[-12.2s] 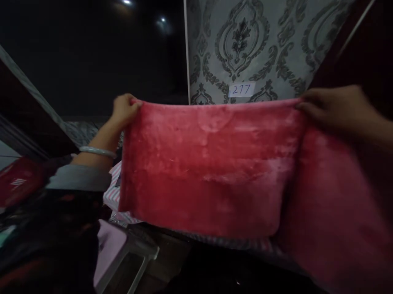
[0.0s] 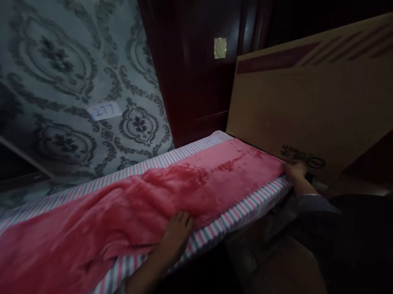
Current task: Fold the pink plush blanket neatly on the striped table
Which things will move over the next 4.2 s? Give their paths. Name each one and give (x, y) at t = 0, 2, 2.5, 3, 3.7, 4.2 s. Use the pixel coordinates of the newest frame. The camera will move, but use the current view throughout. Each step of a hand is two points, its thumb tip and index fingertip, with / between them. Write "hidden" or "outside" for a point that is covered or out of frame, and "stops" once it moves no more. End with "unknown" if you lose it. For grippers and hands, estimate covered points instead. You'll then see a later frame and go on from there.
pink plush blanket: (166, 198) (151, 213) (154, 215) (157, 220) (155, 222) (147, 227)
left hand: (183, 228)/(193, 222) outside outside outside outside outside
right hand: (279, 159)/(287, 161) (197, 222)/(201, 220) (201, 213)/(198, 204) (201, 227)/(197, 221) (147, 254)/(141, 255) (153, 266)/(148, 264)

